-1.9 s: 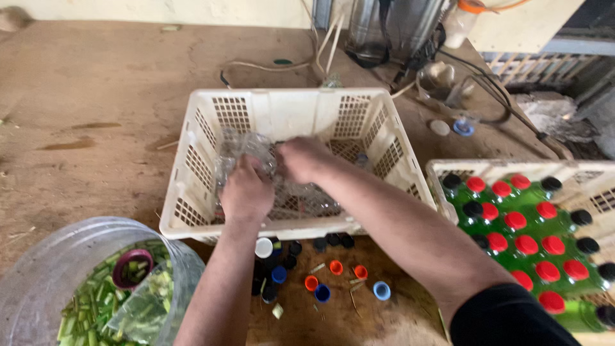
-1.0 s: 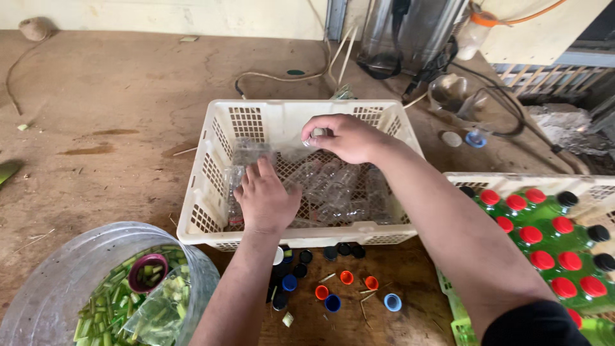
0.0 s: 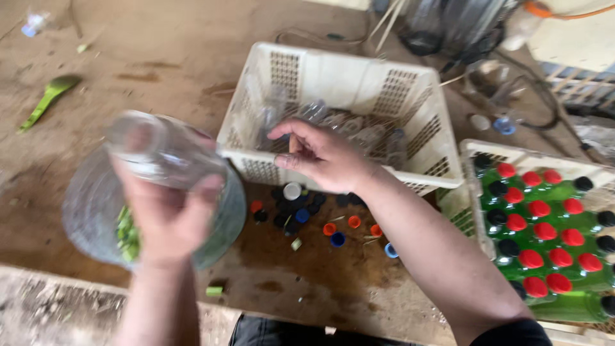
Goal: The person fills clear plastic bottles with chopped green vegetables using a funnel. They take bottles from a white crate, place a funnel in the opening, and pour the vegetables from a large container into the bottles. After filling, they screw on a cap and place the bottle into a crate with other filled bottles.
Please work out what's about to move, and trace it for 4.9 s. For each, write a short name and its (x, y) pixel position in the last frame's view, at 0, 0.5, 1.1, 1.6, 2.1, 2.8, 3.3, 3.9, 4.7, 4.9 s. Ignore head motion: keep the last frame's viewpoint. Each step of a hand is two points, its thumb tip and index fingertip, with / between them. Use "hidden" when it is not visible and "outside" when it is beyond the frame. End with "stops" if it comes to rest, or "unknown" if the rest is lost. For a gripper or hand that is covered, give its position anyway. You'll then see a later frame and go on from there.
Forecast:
clear plastic bottle: (168, 154) (90, 179) (112, 180) (107, 177) (103, 174) (104, 175) (122, 190) (82, 196) (87, 197) (93, 195)
purple funnel: (180, 188) (180, 188) (185, 189) (188, 190) (174, 189) (117, 107) (81, 136) (54, 145) (78, 151) (87, 148)
clear plastic scoop cup: (196, 220) (196, 220) (196, 220) (196, 220) (196, 220) (196, 220) (196, 220) (196, 220) (201, 206) (209, 216)
left hand: (210, 186)/(154, 138) (127, 183)/(73, 168) (138, 186)/(83, 166) (135, 182)/(83, 168) (135, 181)/(92, 176) (132, 182)/(75, 156) (142, 189)/(99, 157) (108, 194)/(50, 166) (111, 196)/(47, 163) (116, 196)/(53, 161)
right hand: (275, 164)/(270, 139) (176, 206)/(171, 186) (198, 204)/(201, 192) (176, 186)/(174, 178) (146, 187)/(148, 181) (127, 108)/(139, 110) (93, 155)/(95, 147) (152, 164)/(166, 161) (205, 199)/(198, 184) (209, 202)/(205, 202)

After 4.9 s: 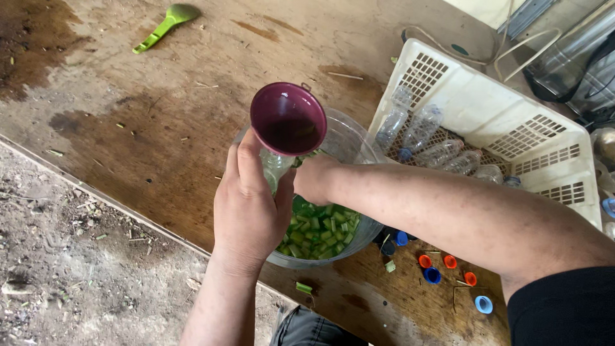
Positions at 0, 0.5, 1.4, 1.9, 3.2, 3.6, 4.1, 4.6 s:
clear plastic bottle: (275, 171) (273, 172) (274, 171) (273, 170) (278, 175) (277, 174) (275, 174) (258, 166)
purple funnel: (288, 119) (278, 117) (262, 116) (262, 115) (268, 118) (271, 119) (272, 118) (233, 111)
clear plastic scoop cup: (306, 204) (303, 227) (334, 160) (362, 156) (288, 219) (289, 229) (296, 222) (311, 209)
left hand: (289, 176)/(256, 124) (285, 172)/(255, 128) (294, 173)/(259, 132) (294, 172)/(259, 134) (296, 178)/(262, 139) (296, 177)/(263, 137) (295, 177)/(259, 137) (283, 168)/(235, 128)
right hand: (313, 191)/(305, 189) (321, 230)/(287, 216) (328, 193)/(328, 136) (356, 167)/(356, 117) (306, 241)/(276, 195) (295, 239)/(301, 213) (316, 223)/(281, 209) (329, 222)/(306, 200)

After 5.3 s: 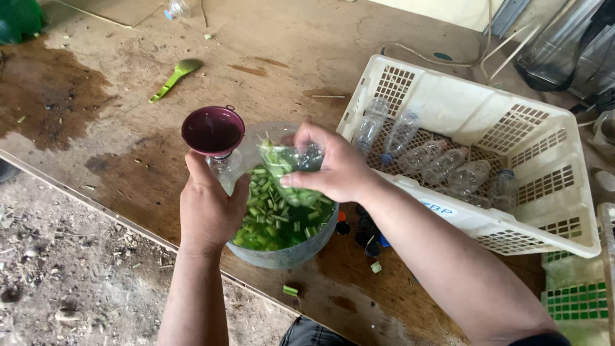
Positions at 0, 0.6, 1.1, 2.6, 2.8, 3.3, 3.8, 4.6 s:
clear plastic bottle: (226, 173) (250, 181) (257, 190) (253, 187) stops
purple funnel: (213, 131) (246, 142) (258, 151) (249, 147) (250, 148) (246, 148) (240, 148) (232, 142)
clear plastic scoop cup: (291, 171) (310, 136) (283, 122) (276, 123) (276, 121) (295, 125) (298, 162) (299, 156)
left hand: (246, 176)/(211, 151) (263, 189)/(230, 142) (265, 201)/(240, 147) (265, 197)/(231, 149) (265, 196)/(231, 152) (261, 195)/(226, 147) (262, 196)/(223, 147) (262, 191)/(218, 136)
right hand: (287, 180)/(304, 158) (298, 159)/(315, 120) (282, 137)/(278, 100) (277, 128)/(267, 115) (278, 126)/(264, 114) (284, 143)/(293, 100) (288, 183)/(300, 142) (291, 178)/(303, 136)

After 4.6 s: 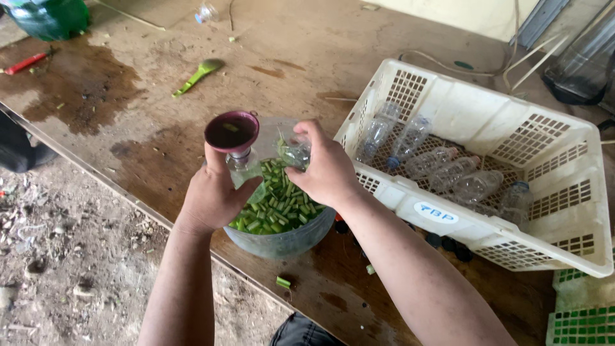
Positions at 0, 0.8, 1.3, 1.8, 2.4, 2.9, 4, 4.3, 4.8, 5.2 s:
purple funnel: (232, 132) (239, 134) (241, 138) (245, 137) (243, 136) (245, 136) (252, 141) stops
clear plastic scoop cup: (296, 151) (295, 154) (294, 152) (294, 153) (293, 156) (293, 155) (276, 114) (279, 112) (283, 104) (284, 103)
left hand: (257, 180)/(219, 126) (264, 182)/(230, 131) (263, 187)/(227, 136) (265, 183)/(231, 140) (265, 184)/(227, 132) (264, 185)/(236, 138) (266, 188)/(243, 141) stops
right hand: (287, 171)/(300, 131) (284, 170)/(297, 135) (286, 171)/(300, 133) (285, 174)/(298, 135) (284, 175)/(296, 137) (283, 173)/(297, 136) (282, 117)/(269, 107) (282, 121)/(266, 111) (273, 127)/(258, 112) (277, 126)/(263, 113)

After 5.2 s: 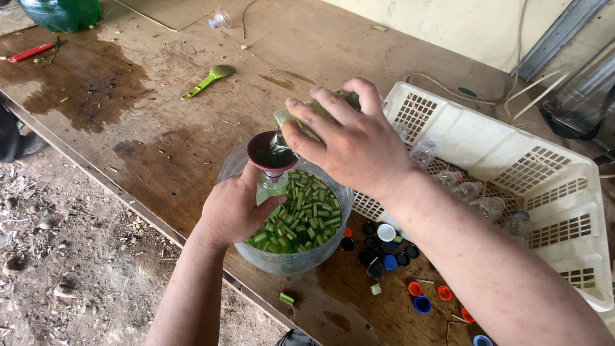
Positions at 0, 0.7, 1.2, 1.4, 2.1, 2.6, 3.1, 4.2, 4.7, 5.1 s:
clear plastic scoop cup: (313, 116) (318, 157) (313, 162) (313, 162) (313, 162) (313, 162) (323, 152) (314, 117) (307, 121) (312, 168)
left hand: (283, 200)/(265, 152) (280, 198)/(261, 147) (281, 196)/(257, 144) stops
right hand: (304, 138)/(292, 124) (299, 174)/(322, 136) (299, 178)/(316, 144) (300, 178)/(317, 143) (298, 178)/(315, 144) (298, 178)/(314, 144) (302, 165)/(321, 135) (303, 129)/(293, 120) (305, 135)/(304, 109) (298, 184)/(306, 148)

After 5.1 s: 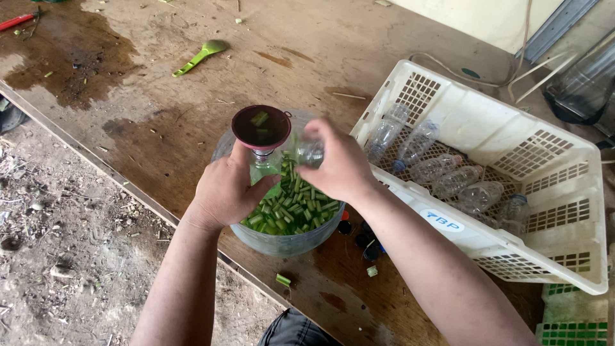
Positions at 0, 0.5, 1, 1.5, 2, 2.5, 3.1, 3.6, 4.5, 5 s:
purple funnel: (261, 127) (263, 126) (268, 128) (268, 121) (267, 109) (267, 103) (265, 98) (262, 97) (264, 101) (265, 115)
clear plastic scoop cup: (309, 152) (306, 192) (301, 204) stops
left hand: (276, 178)/(252, 124) (276, 179)/(254, 126) (278, 180)/(255, 130) (281, 181)/(253, 129) (282, 180)/(253, 140) (281, 180)/(252, 143) (280, 180)/(252, 140) (281, 179)/(252, 146) (281, 179)/(251, 136) (280, 179)/(255, 130)
right hand: (294, 168)/(303, 131) (301, 198)/(301, 164) (276, 163)/(296, 94) (258, 145)/(281, 88) (258, 136)/(282, 76) (258, 133)/(285, 76) (257, 129)/(284, 74) (252, 128)/(281, 72) (256, 132)/(281, 80) (258, 140)/(277, 87)

